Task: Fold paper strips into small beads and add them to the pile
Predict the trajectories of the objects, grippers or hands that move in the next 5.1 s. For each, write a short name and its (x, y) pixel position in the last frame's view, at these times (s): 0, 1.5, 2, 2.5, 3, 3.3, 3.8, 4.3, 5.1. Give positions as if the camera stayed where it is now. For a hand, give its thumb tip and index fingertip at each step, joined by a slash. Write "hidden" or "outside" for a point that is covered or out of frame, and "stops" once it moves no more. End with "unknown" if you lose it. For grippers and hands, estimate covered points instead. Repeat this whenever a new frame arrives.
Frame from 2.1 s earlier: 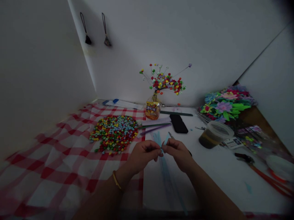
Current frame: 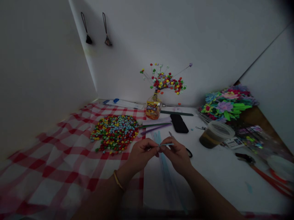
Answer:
left hand: (160, 148)/(159, 150) (161, 151)/(159, 150) (161, 153)/(159, 147) (161, 153)/(159, 146) (159, 152)/(158, 147) (160, 151)/(159, 145) (158, 149)/(158, 144) (156, 146)/(157, 144) (160, 152)/(159, 148)
right hand: (162, 146)/(162, 147) (162, 150)/(164, 151) (162, 148)/(165, 147) (164, 149)/(167, 142) (164, 150)/(170, 144) (164, 150)/(169, 147) (164, 150)/(164, 148) (164, 151)/(161, 152) (158, 153)/(160, 146)

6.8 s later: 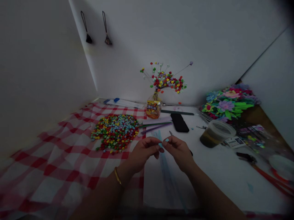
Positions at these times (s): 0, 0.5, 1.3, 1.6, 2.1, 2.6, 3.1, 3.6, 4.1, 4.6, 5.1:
left hand: (161, 146)/(161, 144) (161, 145)/(160, 148) (161, 146)/(160, 145) (161, 145)/(159, 145) (160, 145)/(159, 143) (159, 146)/(157, 141) (161, 147)/(159, 141) (160, 148)/(158, 141) (159, 145)/(157, 138) stops
right hand: (163, 142)/(164, 145) (162, 145)/(163, 147) (163, 145)/(163, 147) (162, 144)/(163, 147) (163, 147)/(160, 147) (162, 146)/(161, 148) (162, 144)/(164, 147) (162, 144)/(163, 146) (162, 145)/(160, 142) (161, 144)/(158, 141) (161, 144)/(158, 141)

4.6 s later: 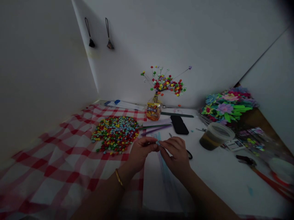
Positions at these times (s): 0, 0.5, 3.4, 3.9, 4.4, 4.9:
light blue paper strip: (158, 144) (157, 144) (161, 144) (161, 144) (163, 146) (161, 143)

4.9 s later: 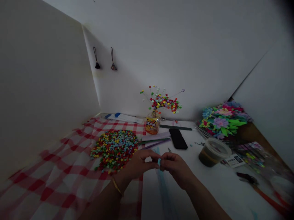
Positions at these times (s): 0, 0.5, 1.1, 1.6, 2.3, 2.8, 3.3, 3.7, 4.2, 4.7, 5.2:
left hand: (160, 166)/(161, 160) (156, 162)/(156, 158) (157, 164)/(158, 159) (159, 164)/(159, 158) (158, 162)/(158, 159) (158, 166)/(160, 163) (160, 165)/(161, 161) (161, 169)/(162, 165) (161, 168)/(160, 163) (160, 165)/(160, 166) (158, 169)/(159, 171)
right hand: (160, 162)/(161, 163) (159, 161)/(160, 158) (163, 164)/(161, 162) (163, 164)/(160, 162) (161, 163)/(158, 160) (160, 163)/(161, 164) (160, 165)/(162, 164) (160, 167)/(162, 168) (161, 165)/(163, 167) (161, 165)/(164, 167) (160, 169)/(163, 170)

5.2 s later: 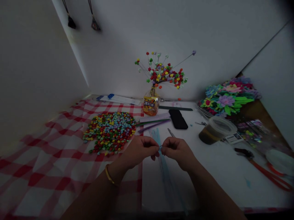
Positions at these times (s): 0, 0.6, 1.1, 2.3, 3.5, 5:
light blue paper strip: (160, 148) (161, 144) (161, 145) (161, 145) (160, 147) (163, 154)
left hand: (159, 149)/(159, 151) (162, 149)/(162, 144) (161, 148)/(162, 141) (163, 150)/(164, 141) (164, 153)/(161, 145) (166, 163)/(166, 152)
right hand: (161, 149)/(164, 150) (163, 144)/(165, 146) (163, 150)/(163, 146) (165, 149)/(163, 146) (163, 150)/(164, 145) (164, 156)/(165, 154)

